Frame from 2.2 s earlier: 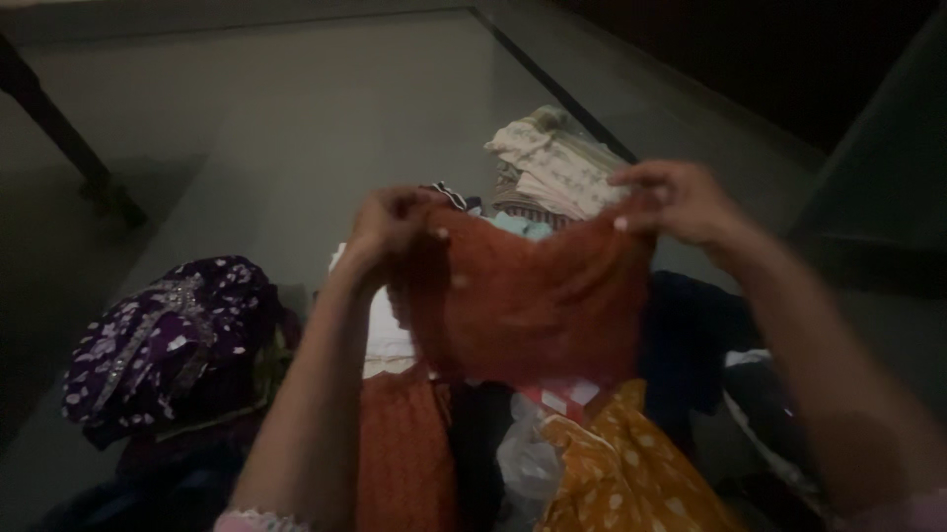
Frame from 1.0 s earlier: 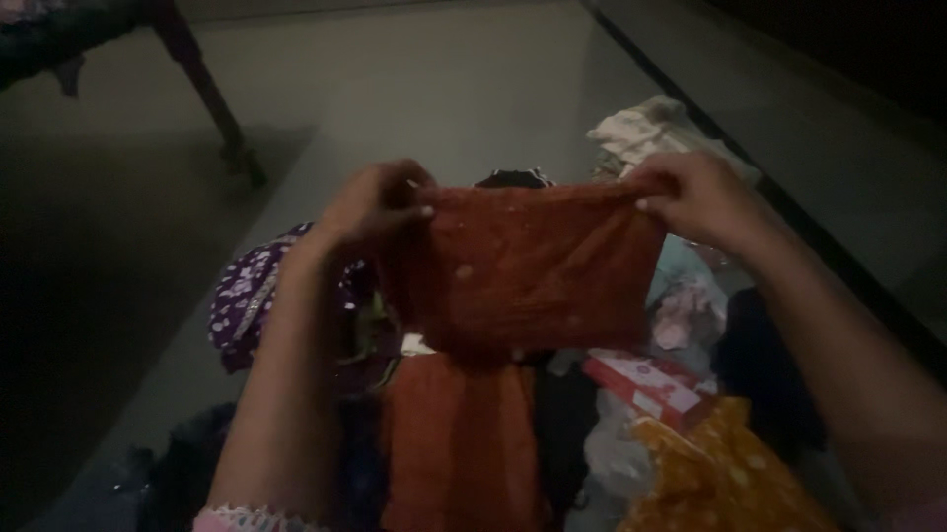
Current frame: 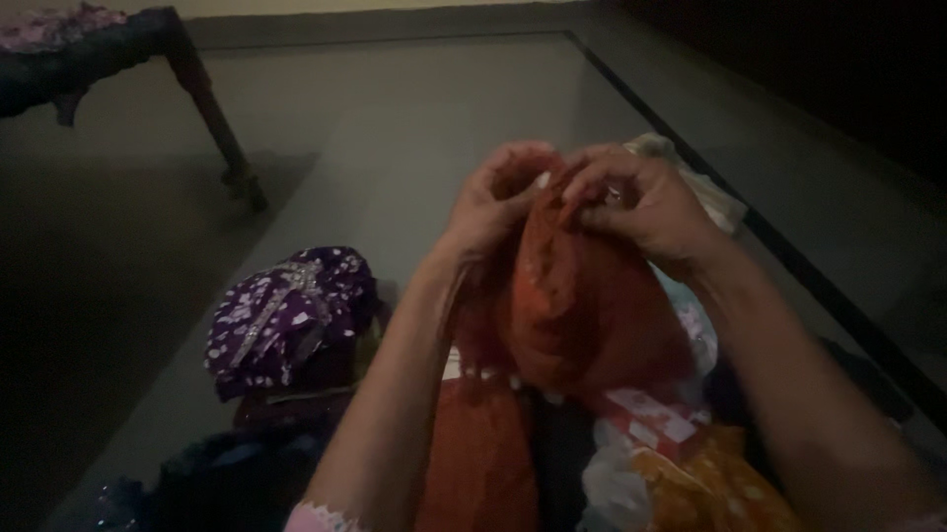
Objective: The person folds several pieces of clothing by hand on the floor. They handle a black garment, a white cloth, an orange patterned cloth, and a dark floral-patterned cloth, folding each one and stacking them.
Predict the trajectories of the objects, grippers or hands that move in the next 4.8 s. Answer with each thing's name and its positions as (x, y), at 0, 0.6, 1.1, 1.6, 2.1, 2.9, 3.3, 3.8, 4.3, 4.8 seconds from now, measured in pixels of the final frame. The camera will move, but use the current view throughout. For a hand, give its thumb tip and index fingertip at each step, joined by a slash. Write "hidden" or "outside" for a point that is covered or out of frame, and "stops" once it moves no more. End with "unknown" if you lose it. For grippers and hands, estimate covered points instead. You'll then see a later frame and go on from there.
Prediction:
rust-orange embroidered cloth: (577, 303) (577, 308) (629, 304) (582, 303) (517, 266) (466, 399) (465, 458) (464, 472) (465, 473) (457, 421)
left hand: (551, 174)/(551, 145) (455, 229)/(442, 208) (548, 305)/(554, 282) (525, 274)/(523, 256) (518, 237)/(505, 200) (469, 284)/(473, 258) (484, 419)/(481, 376) (475, 431)/(465, 384) (464, 434)/(461, 389) (478, 396)/(474, 364)
right hand: (579, 224)/(574, 209) (660, 171)/(648, 148) (649, 173)/(636, 161) (676, 196)/(667, 182) (557, 295)/(557, 286) (489, 412)/(486, 379) (486, 463)/(492, 444) (458, 506)/(478, 408) (463, 530)/(477, 423) (501, 414)/(487, 371)

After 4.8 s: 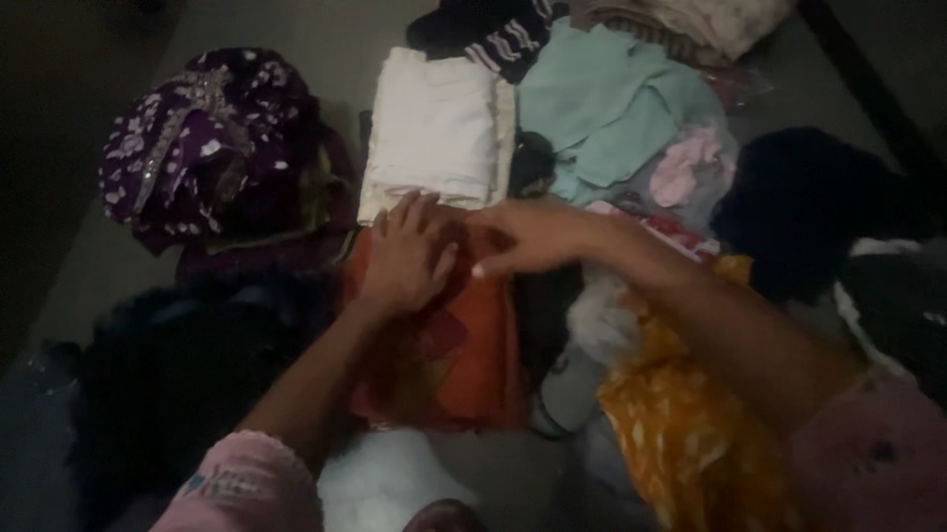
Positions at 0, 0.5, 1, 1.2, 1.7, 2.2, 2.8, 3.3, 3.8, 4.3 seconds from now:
yellow-orange patterned garment: (695, 406) (695, 406) (695, 406) (695, 406) (695, 406) (695, 406) (695, 406) (695, 406) (768, 408) (871, 409)
red and white box: (666, 231) (666, 231) (666, 231) (666, 231) (666, 231) (666, 231) (666, 231) (666, 231) (666, 231) (697, 242)
translucent plastic bag: (604, 318) (604, 318) (604, 318) (604, 318) (604, 318) (604, 318) (604, 318) (604, 318) (633, 345) (726, 332)
left hand: (452, 251)/(447, 211) (615, 188)/(627, 174) (706, 202)/(759, 117) (665, 223)/(709, 110) (635, 225)/(639, 130) (617, 235)/(623, 153) (633, 235)/(639, 145) (593, 374)/(610, 272) (589, 372)/(604, 290) (654, 379)/(682, 289)
right hand: (478, 275)/(462, 220) (713, 159)/(678, 118) (877, 144)/(846, 95) (811, 194)/(793, 166) (722, 211)/(716, 173) (768, 269)/(774, 182) (809, 231)/(798, 194) (692, 314)/(661, 248) (678, 509)/(630, 457) (732, 388)/(715, 358)

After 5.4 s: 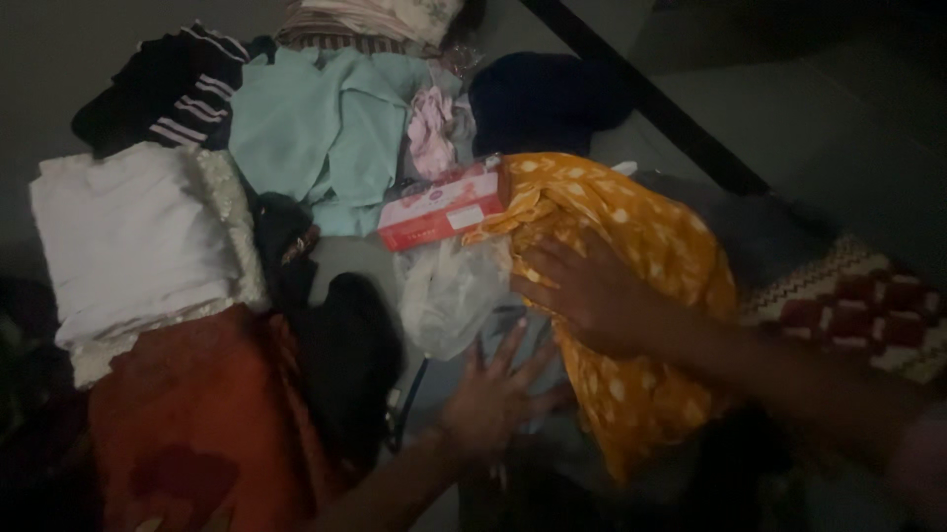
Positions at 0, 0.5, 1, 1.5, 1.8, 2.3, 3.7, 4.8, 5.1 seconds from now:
dark green cloth with large cream flower: (555, 495) (555, 495) (555, 495) (555, 495) (555, 495) (555, 495) (478, 145) (383, 294) (384, 305)
yellow-orange patterned garment: (636, 296) (614, 211) (623, 168) (631, 140) (637, 174) stops
red and white box: (444, 205) (469, 135) (490, 94) stops
translucent plastic bag: (451, 293) (465, 186) (487, 146) stops
grey-blue garment: (496, 384) (481, 264) (500, 217) (516, 176) (510, 228) stops
left hand: (534, 434)/(572, 388) (511, 302)/(522, 268) (523, 251)/(542, 220) (517, 253)/(534, 211) (435, 273)/(431, 203) (342, 193)/(345, 166) (386, 237)/(367, 197) (332, 276)/(303, 271) (370, 288)/(366, 258)
right hand: (552, 320)/(512, 276) (545, 212)/(517, 163) (576, 308)/(552, 238) (582, 271)/(561, 201) (583, 253)/(552, 214) (438, 141)/(412, 129) (554, 46)/(560, 35) (395, 249)/(401, 238) (352, 205)/(367, 223)

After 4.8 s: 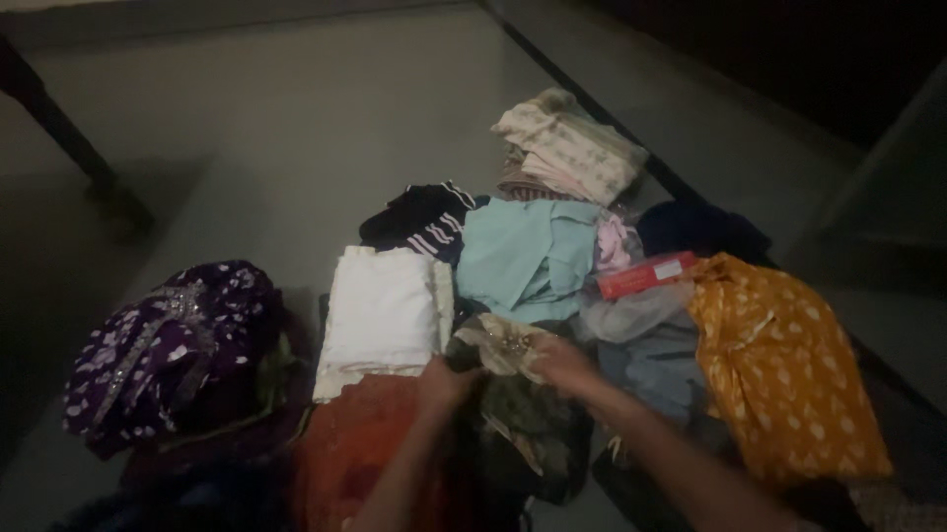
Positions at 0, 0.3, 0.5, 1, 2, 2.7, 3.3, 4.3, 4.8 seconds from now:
dark green cloth with large cream flower: (521, 399) (536, 403) (556, 385) (603, 406) (505, 360) (380, 377) (351, 484) (511, 482) (507, 437)
left hand: (479, 372)/(456, 361) (519, 389)/(523, 365) (579, 419)/(575, 391) (486, 394)/(473, 394) (543, 313)/(502, 289) (348, 335)/(359, 315) (321, 511)/(336, 512) (490, 508)/(490, 467) (464, 444)/(456, 399)
right hand: (532, 368)/(536, 362) (523, 323)/(525, 340) (581, 352)/(572, 335) (674, 370)/(669, 347) (536, 259)/(527, 292) (478, 336)/(455, 347) (434, 452)/(444, 418) (604, 480)/(603, 457) (583, 433)/(574, 426)

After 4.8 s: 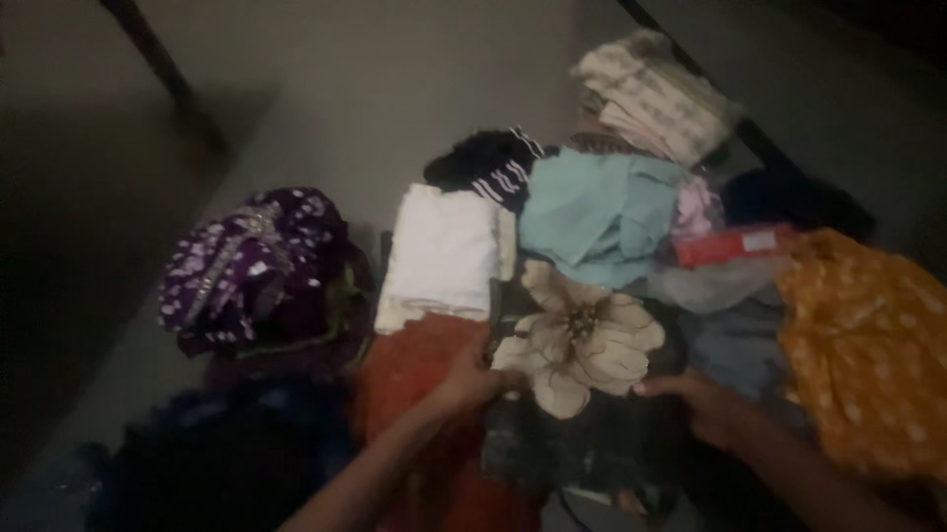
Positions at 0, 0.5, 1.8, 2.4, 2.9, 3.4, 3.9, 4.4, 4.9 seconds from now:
dark green cloth with large cream flower: (584, 381) (515, 379) (559, 385) (596, 392) (589, 391) (596, 406) stops
left hand: (521, 383)/(513, 340) (456, 392)/(433, 372) (503, 419)/(471, 381) (522, 388)/(499, 341) (546, 445)/(546, 370) (579, 418)/(572, 347) (650, 404)/(668, 365) (682, 394)/(697, 359) (543, 413)/(553, 383)
right hand: (640, 389)/(628, 382) (543, 397)/(539, 397) (580, 395)/(614, 330) (573, 441)/(559, 373) (595, 454)/(568, 381) (672, 398)/(666, 368) (736, 412)/(731, 382) (775, 470)/(771, 408) (767, 492)/(757, 450)

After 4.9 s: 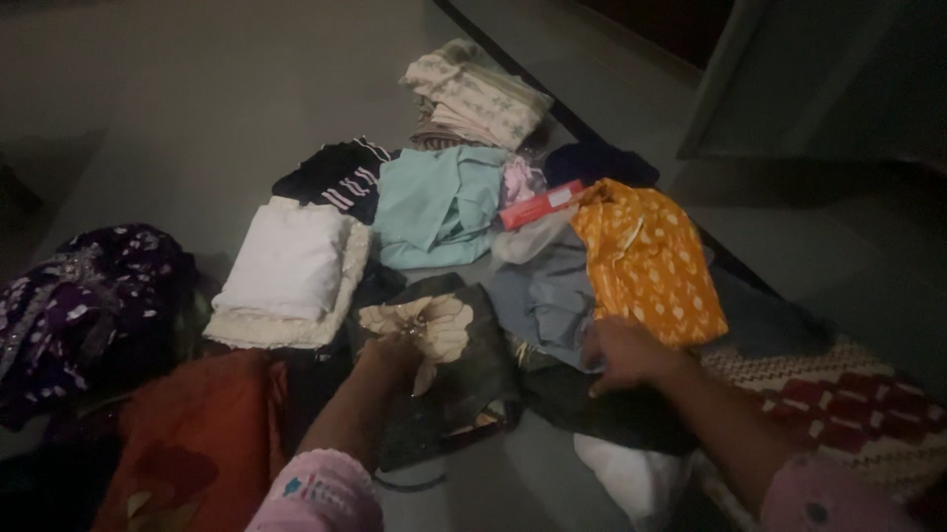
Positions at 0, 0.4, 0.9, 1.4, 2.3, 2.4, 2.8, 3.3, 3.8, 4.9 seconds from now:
plain dark green garment: (607, 409) (638, 389) (584, 333) (595, 419) (593, 398) (593, 398) (593, 398) (593, 398) (593, 398) hidden
dark olive and peach printed cloth: hidden hidden hidden (521, 357) (532, 354) (537, 360) (558, 303) (522, 230) (484, 223) (501, 199)
left hand: (415, 386)/(422, 359) (483, 348)/(492, 321) (471, 332)/(468, 305) (407, 391)/(396, 363) (473, 352)/(465, 321) (469, 360)/(458, 322) (450, 343)/(429, 281) (498, 235)/(460, 189) (464, 220)/(470, 199) (457, 313)/(460, 263)
right hand: (596, 394)/(587, 364) (597, 389)/(593, 382) (600, 299)/(594, 295) (533, 368)/(532, 363) (544, 353)/(545, 347) (549, 352)/(553, 348) (571, 287)/(566, 279) (561, 155)/(546, 132) (483, 153)/(471, 140) (484, 99)/(488, 91)

